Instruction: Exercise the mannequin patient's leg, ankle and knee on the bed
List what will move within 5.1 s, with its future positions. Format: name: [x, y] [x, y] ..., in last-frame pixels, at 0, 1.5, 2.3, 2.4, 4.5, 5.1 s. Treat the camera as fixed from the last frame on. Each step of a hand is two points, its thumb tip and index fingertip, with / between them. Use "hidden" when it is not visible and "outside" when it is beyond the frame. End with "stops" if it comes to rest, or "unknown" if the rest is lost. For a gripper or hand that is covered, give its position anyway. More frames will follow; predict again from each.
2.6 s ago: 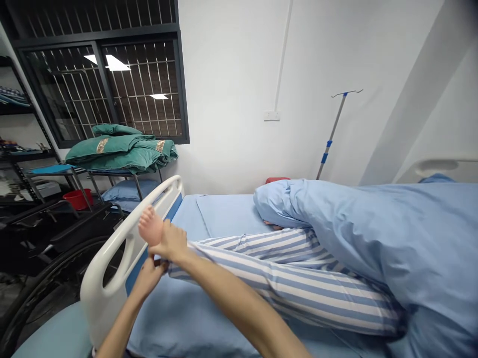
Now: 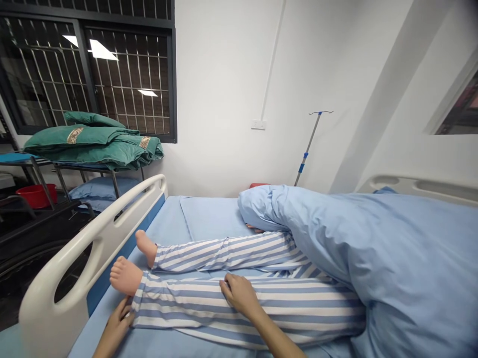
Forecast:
left hand: [132, 312]/[135, 297] [145, 279]/[152, 273] [137, 291]/[150, 277] [135, 292]/[149, 278] [135, 308]/[126, 302] [137, 302]/[125, 317]

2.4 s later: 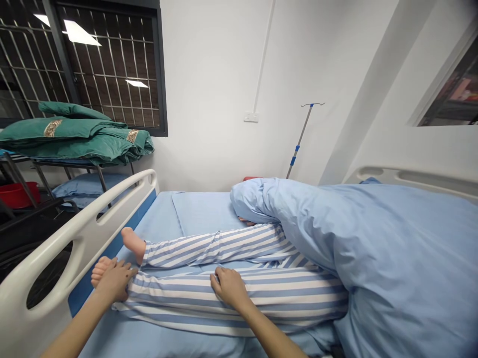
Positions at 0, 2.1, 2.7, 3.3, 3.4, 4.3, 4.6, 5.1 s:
left hand: [121, 291]/[136, 276] [121, 308]/[112, 302] [122, 302]/[110, 318] [138, 299]/[131, 309] [154, 278]/[146, 294] [174, 264]/[173, 268] stops
right hand: [213, 275]/[218, 278] [213, 273]/[217, 278] [214, 274]/[218, 278] [214, 274]/[218, 278] [214, 274]/[218, 278] [207, 272]/[206, 271] [180, 258]/[178, 251] [187, 240]/[186, 236]

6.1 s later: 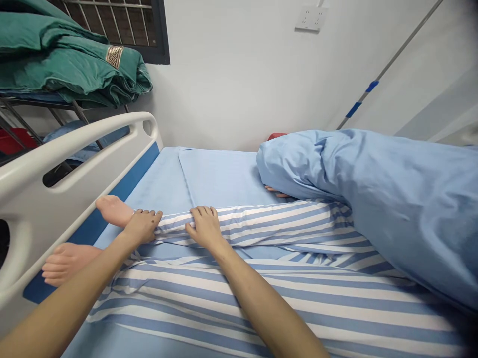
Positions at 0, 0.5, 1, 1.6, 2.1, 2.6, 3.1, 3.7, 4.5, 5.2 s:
mannequin leg in striped pajamas: [243, 226] [241, 226] [241, 227] [245, 226] [249, 214] [288, 165] [276, 174] [256, 211] [281, 172] [262, 205]
left hand: [153, 233]/[161, 217] [173, 203]/[175, 208] [172, 211]/[170, 213] [168, 236]/[174, 216] [164, 220]/[170, 204] [227, 217]/[219, 203] [211, 220]/[206, 206] [161, 218]/[167, 201] [218, 221]/[211, 209] [161, 212]/[164, 196]
right hand: [190, 222]/[191, 213] [187, 223]/[189, 214] [187, 223]/[187, 215] [189, 240]/[184, 241] [214, 231]/[214, 228] [277, 192]/[275, 180] [262, 199]/[260, 186] [223, 225]/[217, 223] [266, 199]/[265, 183] [230, 223]/[225, 222]

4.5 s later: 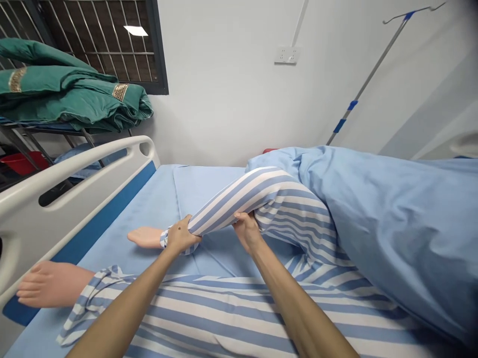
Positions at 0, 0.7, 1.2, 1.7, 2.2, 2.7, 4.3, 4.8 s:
mannequin leg in striped pajamas: [228, 316] [228, 316] [228, 316] [228, 316] [228, 316] [228, 316] outside [288, 329]
mannequin leg in striped pajamas: [254, 189] [235, 221] [232, 214] [248, 190] [231, 214] [226, 224] [208, 261] [208, 261]
left hand: [200, 237]/[194, 224] [142, 227]/[147, 213] [149, 229]/[153, 214] [199, 235]/[191, 225] [153, 229]/[155, 215] [148, 231]/[151, 220] [72, 355]/[118, 306] [147, 341]/[168, 307]
right hand: [236, 214]/[238, 199] [205, 238]/[201, 237] [207, 231]/[204, 228] [233, 212]/[235, 199] [210, 231]/[207, 229] [201, 243]/[199, 244] unknown

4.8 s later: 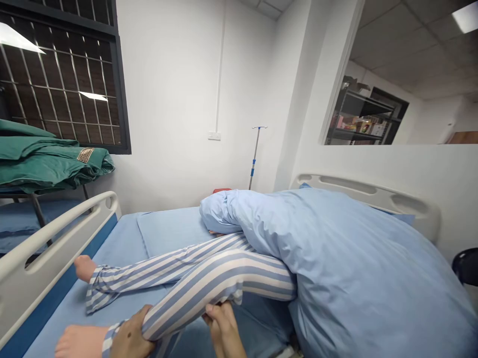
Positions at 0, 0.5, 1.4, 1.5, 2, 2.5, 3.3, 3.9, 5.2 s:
mannequin leg in striped pajamas: [217, 276] [218, 277] [193, 322] [199, 310] [213, 281] [196, 305] [212, 292] [210, 293] [188, 330]
left hand: [143, 338]/[154, 314] [144, 338]/[155, 318] outside/[110, 334] outside/[117, 324] [145, 336]/[151, 314] [100, 337]/[120, 306] [125, 345]/[138, 315] [132, 343]/[143, 315] outside/[106, 339]
right hand: [210, 308]/[210, 293] [213, 306]/[215, 289] [197, 345]/[199, 347] [201, 338]/[203, 334] [213, 307]/[214, 293] [204, 327]/[205, 320] [218, 319]/[214, 306] [215, 316]/[214, 305] [186, 342]/[182, 342]

